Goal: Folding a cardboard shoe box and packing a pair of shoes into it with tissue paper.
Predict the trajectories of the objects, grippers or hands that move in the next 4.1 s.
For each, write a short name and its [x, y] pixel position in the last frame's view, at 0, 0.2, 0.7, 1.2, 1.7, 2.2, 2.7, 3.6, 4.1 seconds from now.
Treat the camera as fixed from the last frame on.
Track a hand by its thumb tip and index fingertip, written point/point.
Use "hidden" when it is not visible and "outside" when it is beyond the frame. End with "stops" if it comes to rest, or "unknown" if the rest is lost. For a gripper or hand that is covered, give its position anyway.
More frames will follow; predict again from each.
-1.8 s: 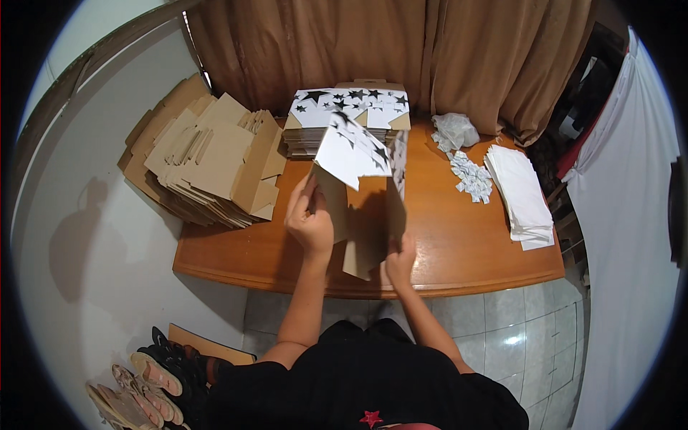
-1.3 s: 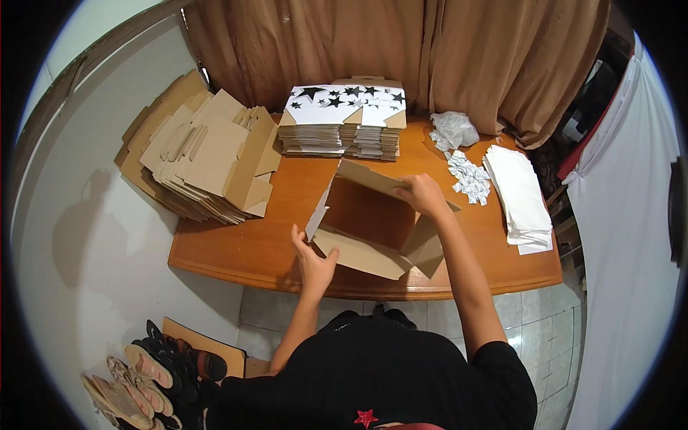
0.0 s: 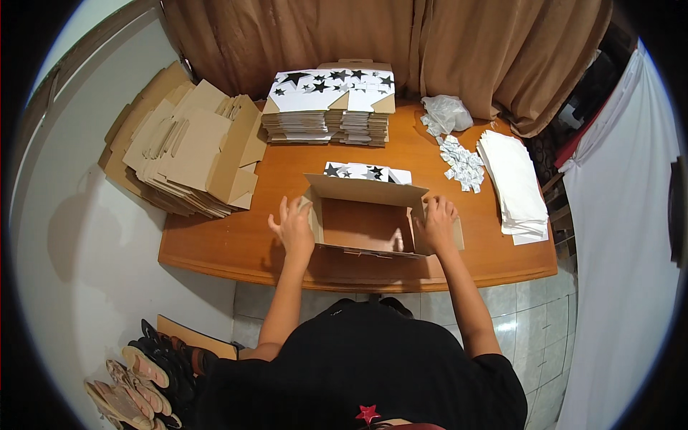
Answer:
left hand: [310, 223]/[305, 198] [335, 238]/[314, 204] [341, 246]/[317, 204] [344, 246]/[330, 203] [355, 251]/[335, 209] [359, 259]/[347, 224] [351, 250]/[339, 220] [357, 241]/[353, 232] [356, 257]/[355, 243]
right hand: [420, 219]/[427, 201] [427, 216]/[437, 197] [433, 215]/[440, 193] [431, 231]/[428, 208] [463, 220]/[465, 221] [402, 224]/[415, 199] [395, 223]/[418, 192] [392, 226]/[412, 197] [394, 230]/[416, 200]

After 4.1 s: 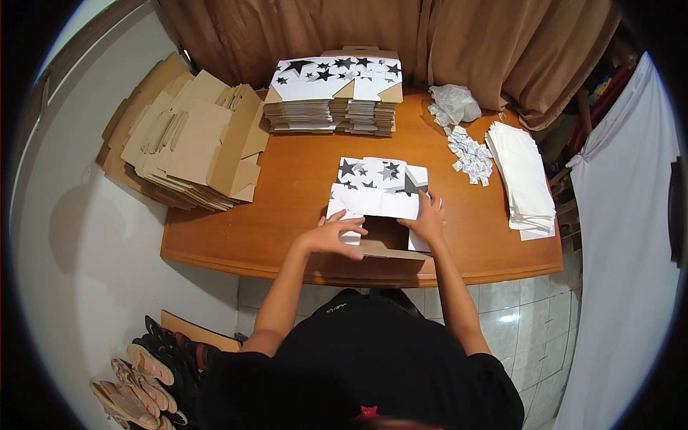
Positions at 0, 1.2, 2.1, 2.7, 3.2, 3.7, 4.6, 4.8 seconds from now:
star-patterned cardboard shoe box: [381, 211] [380, 209] [350, 153] [384, 193] [382, 193] [388, 191] stops
left hand: [361, 253]/[360, 237] [350, 218]/[323, 197] [381, 210]/[337, 176] [380, 232]/[378, 208] [342, 213]/[327, 190] [435, 211]/[422, 184] [505, 213]/[497, 198] [509, 190]/[502, 194]
right hand: [400, 223]/[422, 192] [401, 221]/[404, 194] [424, 188]/[416, 175] [435, 216]/[437, 214] [417, 219]/[436, 202] [472, 215]/[480, 206] [516, 202]/[517, 200] [521, 203]/[522, 198]

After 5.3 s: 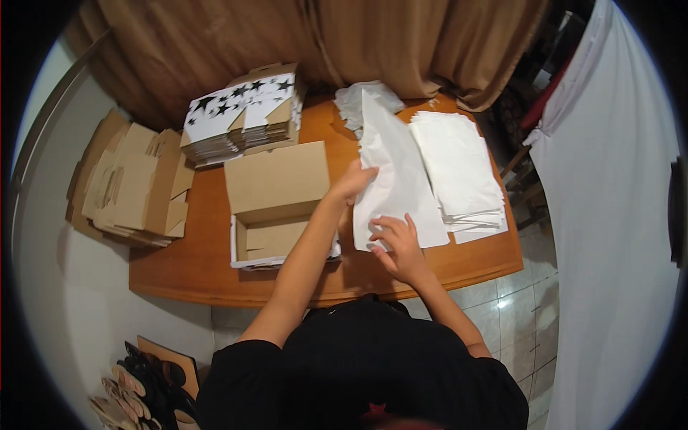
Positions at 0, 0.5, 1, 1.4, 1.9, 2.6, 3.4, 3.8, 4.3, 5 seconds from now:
white tissue paper sheet: [396, 183] [287, 208] [288, 208] [288, 205] [287, 205] [285, 207] [282, 192] stops
left hand: [379, 171]/[380, 165] [262, 211]/[265, 199] [263, 216]/[254, 197] [304, 251]/[305, 238] [303, 250]/[306, 256] [303, 248]/[307, 246] [226, 301]/[225, 292] [199, 384]/[195, 377] [144, 427]/[139, 427] [131, 415]/[123, 415]
right hand: [375, 248]/[377, 240] [294, 200]/[292, 180] [295, 201]/[295, 180] [295, 197]/[290, 175] [295, 204]/[290, 180] unknown

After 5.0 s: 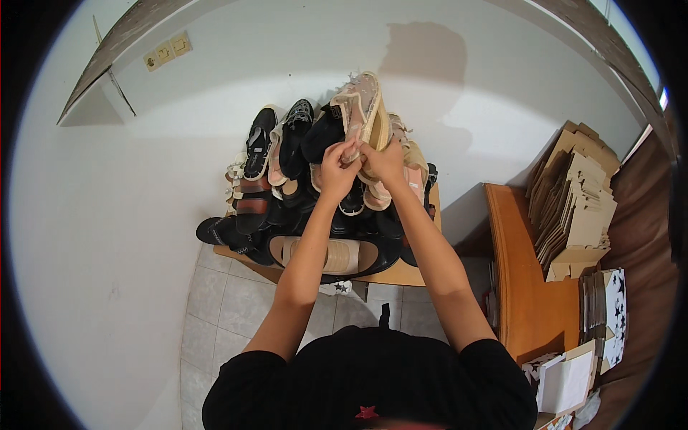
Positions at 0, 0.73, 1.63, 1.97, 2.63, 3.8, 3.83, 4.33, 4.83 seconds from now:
star-patterned cardboard shoe box: [561, 383] [561, 383] [561, 383] [561, 383] [561, 383] [565, 387] [565, 387] [574, 388] [593, 385]
beige floral espadrille shoe: [357, 112] [410, 174] [551, 252] [575, 303] [586, 342] [562, 379] [562, 379] [563, 378] [560, 384]
beige gold-patterned espadrille shoe: [377, 127] [451, 192] [560, 365] [573, 382] [562, 382] [547, 404] stops
left hand: [359, 160]/[353, 140] [414, 180]/[420, 171] [546, 265]/[556, 260] [574, 313]/[575, 291] [575, 349]/[576, 338] [530, 370]/[548, 351] [531, 368]/[548, 350] [533, 363]/[549, 346] [534, 386]/[560, 384]
right hand: [359, 145]/[381, 140] [435, 240]/[450, 212] [545, 400]/[557, 389] [553, 409]/[565, 400] [557, 404]/[574, 399] [550, 427]/[548, 421] stops

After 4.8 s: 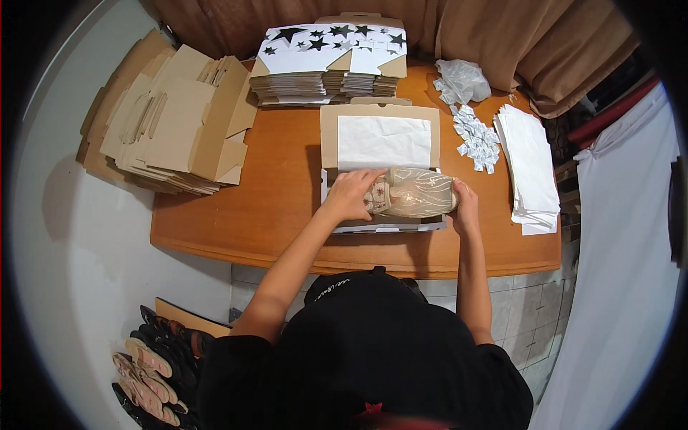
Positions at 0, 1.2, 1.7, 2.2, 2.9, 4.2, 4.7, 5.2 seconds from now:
beige floral espadrille shoe: [372, 196] [378, 203] [381, 202] [371, 204] [368, 210] [350, 208] [354, 214] [357, 218]
beige gold-patterned espadrille shoe: [413, 192] [460, 166] [443, 145] [403, 181] [392, 187] [351, 180] [356, 193] [358, 200]
left hand: [370, 216]/[382, 171] [363, 206]/[373, 189] [369, 203]/[373, 188] [350, 196]/[366, 190] [354, 207]/[356, 192] [329, 215]/[314, 198] [309, 215]/[309, 194] [313, 214]/[309, 190]
right hand: [455, 180]/[445, 182] [512, 187]/[503, 178] [479, 180]/[464, 172] [461, 192]/[440, 186] [432, 185]/[414, 176] [374, 206]/[382, 179] [372, 217]/[380, 192] [382, 216]/[376, 196]

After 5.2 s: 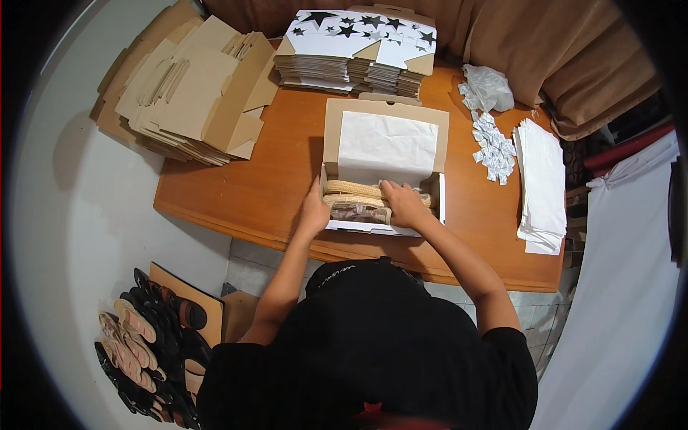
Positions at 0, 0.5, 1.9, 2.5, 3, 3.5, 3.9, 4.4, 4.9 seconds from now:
white tissue paper sheet: [387, 150] [387, 150] [387, 150] [387, 150] [391, 151] [391, 154] [381, 200] stops
small silica gel packet: hidden hidden [456, 164] [383, 175] hidden hidden hidden hidden hidden
left hand: [320, 198]/[320, 174] [351, 196]/[340, 170] [439, 175]/[443, 160] [357, 153]/[351, 128] [354, 140]/[346, 117] [349, 150]/[349, 145] [335, 218]/[341, 215] [345, 224]/[347, 216] [367, 239]/[354, 220]
right hand: [389, 210]/[386, 189] [391, 209]/[380, 180] [457, 169]/[460, 167] [394, 177]/[395, 172] [393, 168]/[397, 159] [426, 158]/[439, 139] [424, 219]/[420, 214] [412, 228]/[414, 226] [391, 233]/[401, 227]

